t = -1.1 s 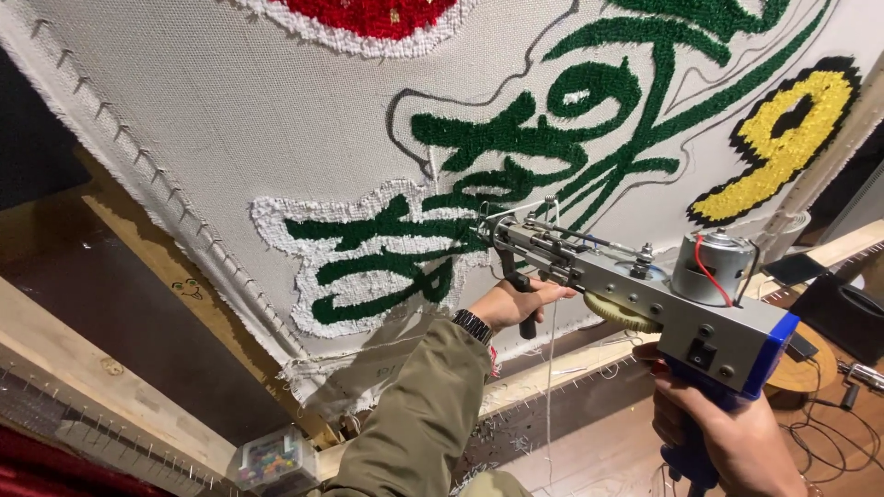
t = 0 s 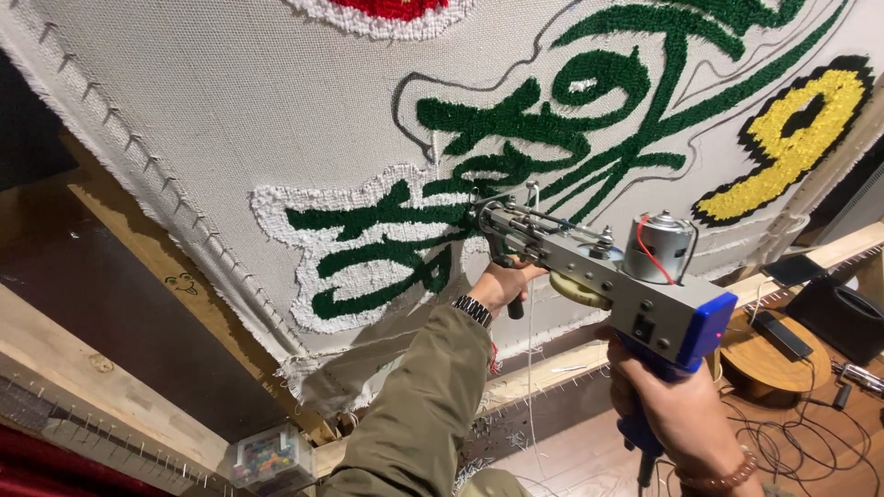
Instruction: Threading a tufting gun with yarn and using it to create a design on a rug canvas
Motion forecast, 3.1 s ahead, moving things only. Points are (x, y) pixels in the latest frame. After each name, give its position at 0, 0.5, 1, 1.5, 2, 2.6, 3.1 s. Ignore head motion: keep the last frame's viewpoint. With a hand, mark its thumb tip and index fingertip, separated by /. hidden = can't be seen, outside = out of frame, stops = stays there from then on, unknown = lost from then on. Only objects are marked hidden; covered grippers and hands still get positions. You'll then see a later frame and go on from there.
silver and blue tufting gun: (617, 283) (606, 272) (641, 287) (703, 304) (668, 302) (648, 296) (610, 279)
left hand: (549, 270)/(541, 273) (544, 256)/(534, 263) (563, 274)/(540, 277) (594, 285)/(587, 292) (582, 289)/(581, 296) (571, 284)/(564, 290) (542, 268)/(528, 275)
right hand: (612, 354)/(609, 356) (598, 335)/(593, 343) (634, 357)/(631, 361) (692, 386)/(688, 393) (668, 374)/(667, 387) (645, 365)/(630, 353) (602, 350)/(593, 337)

